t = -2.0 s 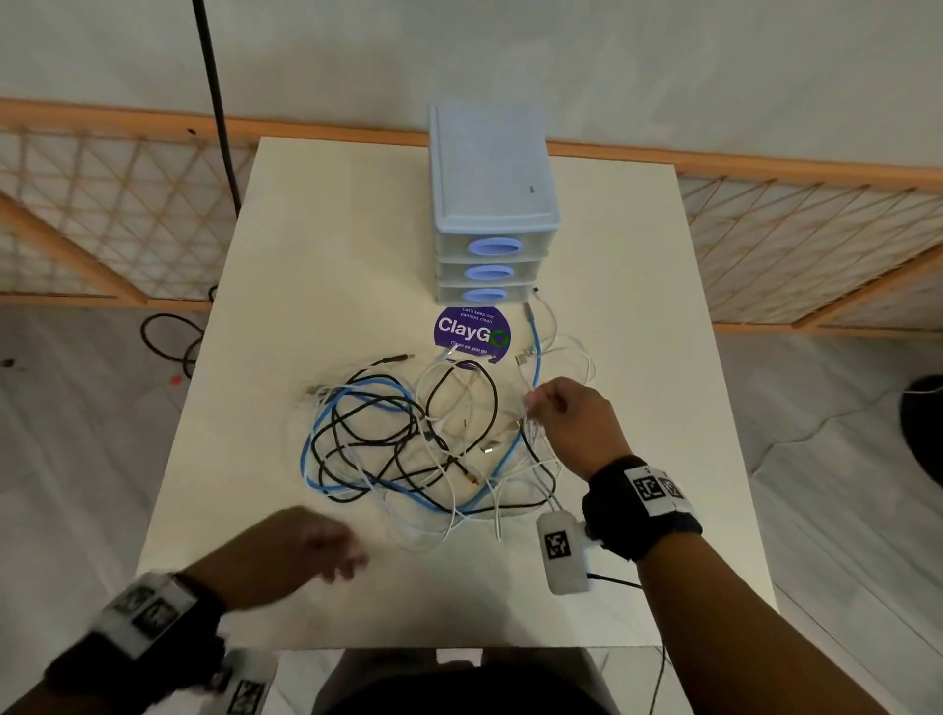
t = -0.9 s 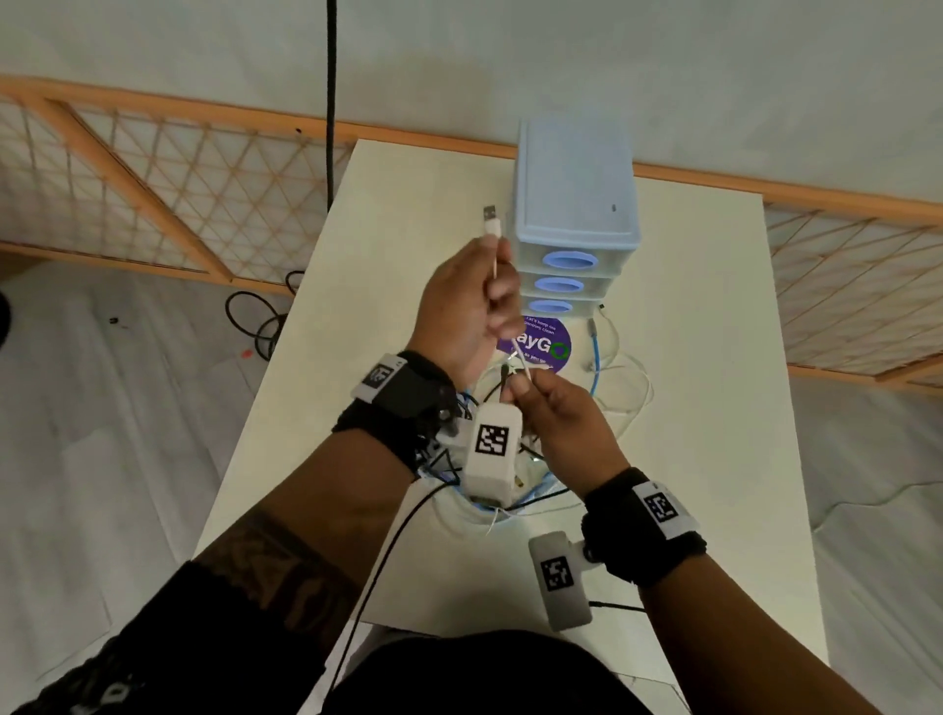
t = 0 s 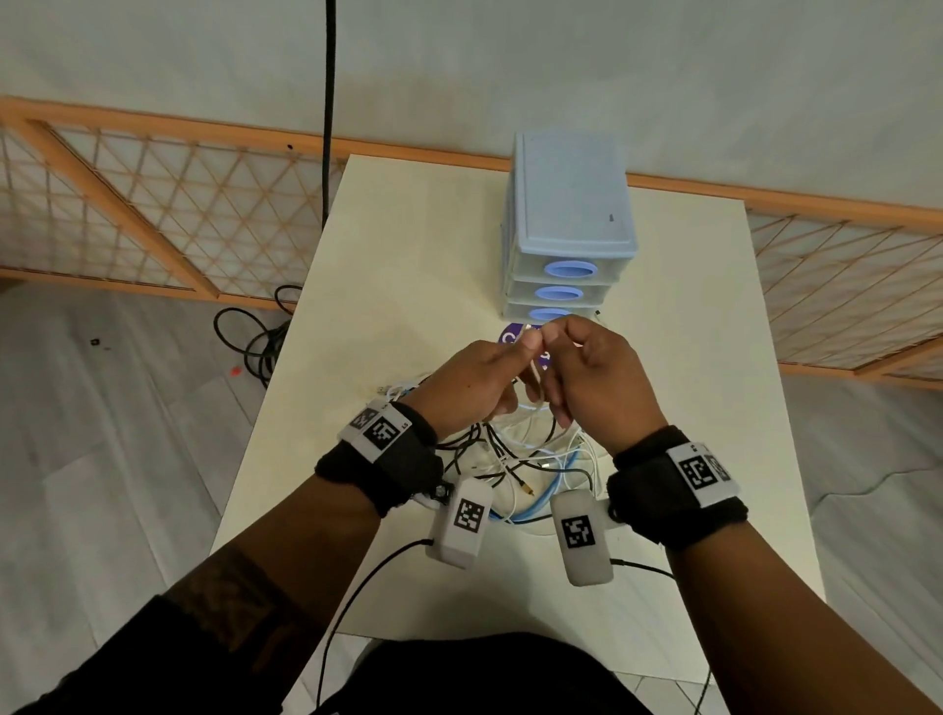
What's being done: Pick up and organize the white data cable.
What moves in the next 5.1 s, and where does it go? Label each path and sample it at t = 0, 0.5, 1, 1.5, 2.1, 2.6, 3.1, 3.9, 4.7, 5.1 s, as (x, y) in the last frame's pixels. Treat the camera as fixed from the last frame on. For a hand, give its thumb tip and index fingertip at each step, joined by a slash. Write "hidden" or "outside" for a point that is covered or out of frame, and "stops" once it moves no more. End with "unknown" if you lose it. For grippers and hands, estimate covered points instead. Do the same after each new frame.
white USB cable: (533, 369) (513, 354) (501, 353) (518, 328) (470, 326) (486, 340) (483, 333) (509, 367) (503, 336) (495, 349)
left hand: (532, 329)/(531, 395) (498, 310)/(507, 342) (482, 293)/(495, 324) (528, 332)/(520, 367) (440, 269)/(450, 291) (482, 297)/(485, 326) (472, 283)/(470, 304) (506, 339)/(497, 348) (505, 333)/(487, 350) (494, 343)/(494, 355)
right hand: (554, 325)/(538, 355) (538, 361)/(527, 385) (527, 380)/(515, 411) (531, 354)/(517, 385) (516, 381)/(503, 409) (512, 377)/(501, 411) (517, 386)/(511, 422) (520, 395)/(500, 427) (505, 406)/(499, 442) (517, 391)/(499, 417)

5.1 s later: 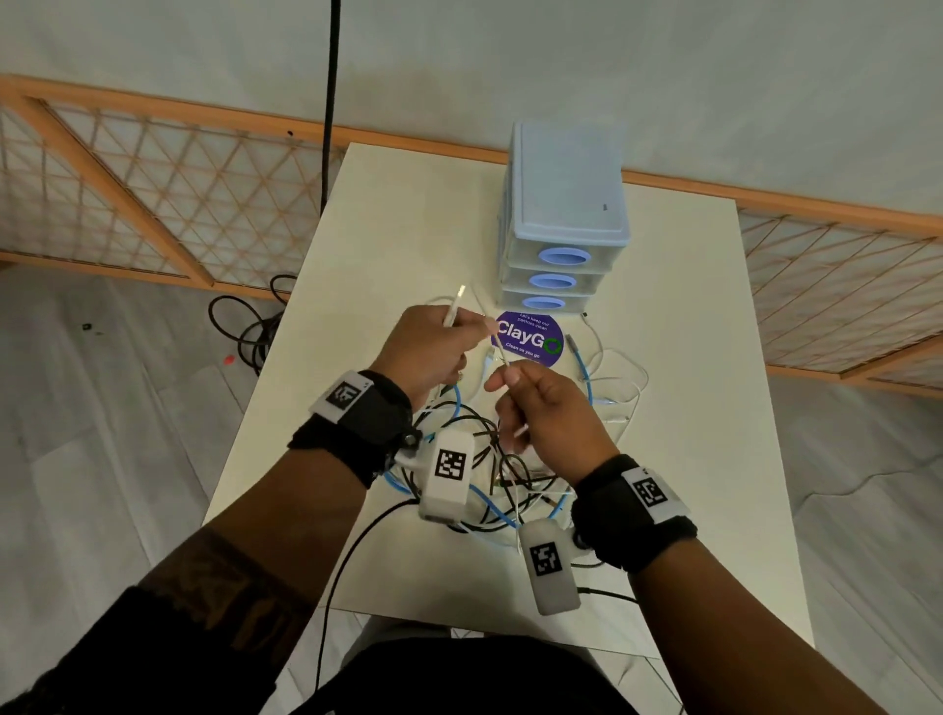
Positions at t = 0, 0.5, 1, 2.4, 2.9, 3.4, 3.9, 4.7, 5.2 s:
white USB cable: (489, 327) (499, 289) (470, 268) (469, 263) (435, 237) (454, 259) (453, 252) (445, 251) (442, 252)
bluish-white USB cable: (483, 376) (483, 376) (483, 376) (495, 343) (481, 347) (505, 331) (506, 326) (510, 329) (485, 334)
left hand: (488, 322)/(488, 335) (419, 262)/(405, 279) (432, 253)/(433, 287) (501, 310)/(503, 335) (454, 232)/(474, 261) (513, 322)/(481, 366) (517, 291)/(468, 334) (498, 282)/(464, 329) (489, 270)/(478, 302)
right hand: (510, 369)/(491, 393) (506, 333)/(493, 346) (494, 341)/(502, 349) (501, 351)/(490, 360) (482, 377)/(483, 422) (523, 331)/(504, 358) (502, 350)/(487, 373) (489, 372)/(474, 396) (488, 391)/(501, 421)

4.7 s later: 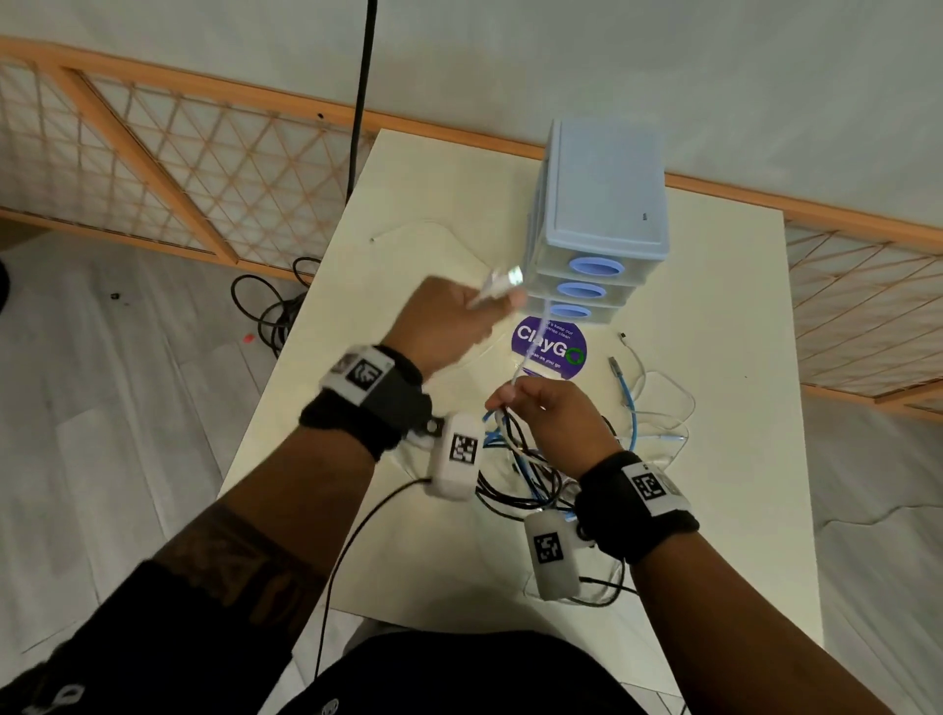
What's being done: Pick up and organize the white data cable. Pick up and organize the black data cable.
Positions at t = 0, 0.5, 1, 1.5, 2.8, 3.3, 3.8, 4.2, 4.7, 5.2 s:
white USB cable: (471, 258) (468, 259) (480, 268) (466, 256) (462, 253) (464, 260) (476, 262) (474, 252) (470, 271) (476, 282)
bluish-white USB cable: (533, 342) (506, 345) (515, 369) (500, 343) (506, 330) (495, 295) (474, 314) (479, 326) (473, 340) (472, 341)
black cable with gold plug: (519, 472) (519, 472) (519, 472) (519, 472) (519, 472) (519, 472) (519, 472) (519, 472) (522, 484) (526, 496)
left hand: (525, 295)/(485, 341) (516, 281)/(502, 313) (514, 352)/(487, 369) (518, 278)/(490, 311) (519, 295)/(477, 321) (458, 247)/(451, 296) (464, 218)/(450, 271) (484, 261)/(462, 280) (478, 286)/(454, 303) (485, 295)/(461, 315)
right hand: (508, 386)/(491, 411) (505, 405)/(517, 439) (503, 399)/(499, 428) (511, 413)/(516, 448) (506, 409)/(521, 442) (523, 378)/(516, 375) (515, 332)/(509, 320) (538, 441)/(527, 436) (534, 475)/(530, 475) (546, 446)/(550, 454)

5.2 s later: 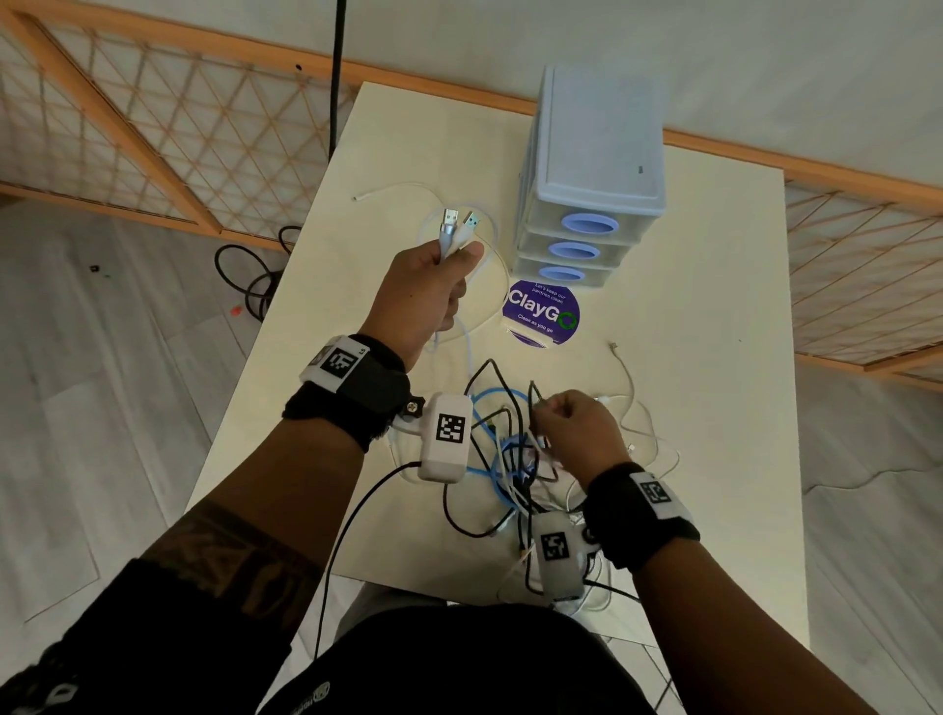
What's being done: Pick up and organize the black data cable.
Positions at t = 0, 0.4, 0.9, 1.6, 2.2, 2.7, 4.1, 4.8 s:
white USB cable: (463, 236) (456, 221) (445, 208) (449, 208) (451, 203) (454, 213) stops
bluish-white USB cable: (460, 302) (448, 244) (437, 237) (449, 236) stops
black cable with gold plug: (508, 442) (527, 401) (522, 379) (530, 378) (523, 397) (519, 398) (516, 389) (510, 353)
left hand: (472, 251)/(446, 271) (495, 247)/(464, 276) (489, 236)/(471, 281) (515, 328)/(502, 297) (547, 365)/(508, 315) (507, 346)/(486, 333) (505, 308)/(493, 326) (507, 264)/(520, 298)
right hand: (537, 409)/(541, 417) (578, 310)/(577, 292) (538, 312)/(525, 282) (534, 321)/(495, 348) (527, 350)/(511, 338) (501, 346)/(511, 382) (516, 331)/(523, 304) (498, 325)/(501, 367)

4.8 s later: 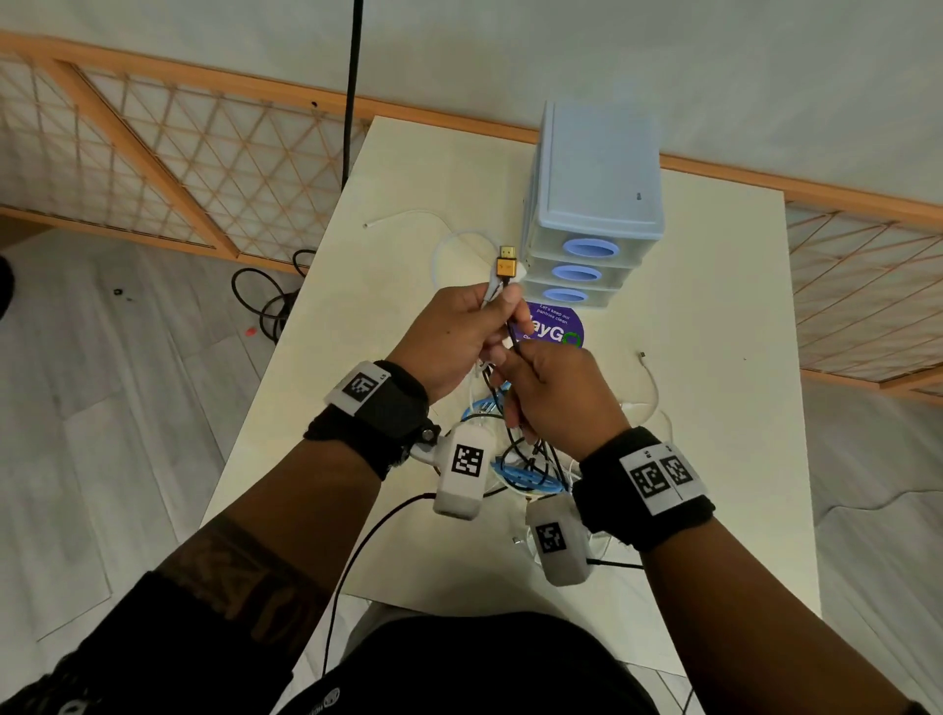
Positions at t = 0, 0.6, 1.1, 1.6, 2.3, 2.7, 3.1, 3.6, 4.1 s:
white USB cable: (460, 239) (464, 242) (439, 221) (444, 227) (447, 228) (445, 229) (428, 220) (446, 228) (432, 223)
bluish-white USB cable: (460, 262) (464, 269) (461, 262) (473, 268) (474, 272) (463, 270) (450, 272) (479, 261) (445, 262)
black cable with gold plug: (508, 376) (521, 408) (518, 372) (520, 359) (526, 347) (520, 334) (541, 326) (542, 358) (499, 333)
left hand: (510, 289)/(522, 321) (536, 346)/(490, 382) (495, 264)/(503, 300) (518, 285)/(513, 303) (529, 305)/(504, 344) (498, 273)/(501, 300) (434, 278)/(419, 286) (521, 267)/(475, 317) (474, 253)/(479, 281)
right hand: (501, 347)/(505, 388) (539, 352)/(546, 388) (536, 353)/(519, 380) (516, 357)/(504, 391) (522, 375)/(509, 387) (553, 349)/(552, 359) (624, 307)/(632, 303) (522, 374)/(510, 371) (513, 367)/(508, 410)

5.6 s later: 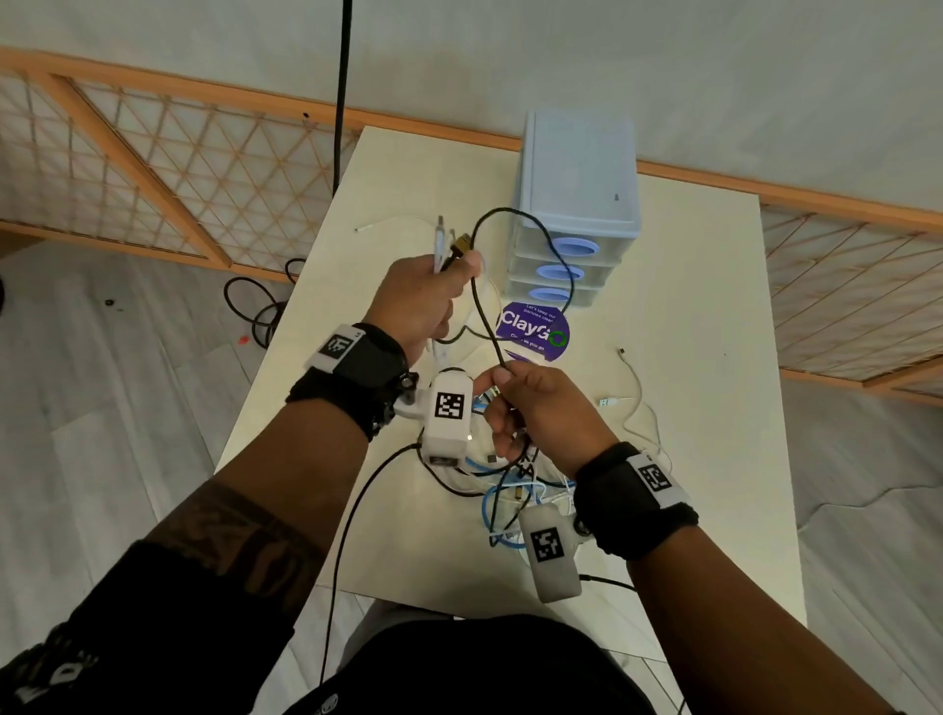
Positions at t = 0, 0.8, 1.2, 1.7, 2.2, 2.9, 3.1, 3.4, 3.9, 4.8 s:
bluish-white USB cable: (439, 258) (473, 284) (457, 276) (472, 273) (449, 264) (466, 273) (450, 258) (465, 270) (462, 265) (436, 248)
black cable with gold plug: (501, 302) (497, 320) (490, 297) (476, 292) (489, 305) (517, 307) (491, 302) (498, 295) (490, 282) (483, 278)
left hand: (475, 256)/(466, 277) (502, 292)/(497, 320) (500, 281)/(461, 305) (509, 271)/(498, 301) (485, 253)/(483, 294) (529, 317)/(507, 334) (483, 265)/(465, 285) (516, 299)/(505, 325) (500, 265)/(494, 290) (478, 240)/(467, 262)
right hand: (498, 366)/(476, 393) (510, 368)/(487, 369) (506, 350)/(491, 379) (505, 350)/(484, 349) (503, 359)/(480, 382) (517, 350)/(496, 374) (514, 359)/(488, 380) (514, 363)/(493, 378) (512, 354)/(486, 369) (517, 359)/(492, 378)

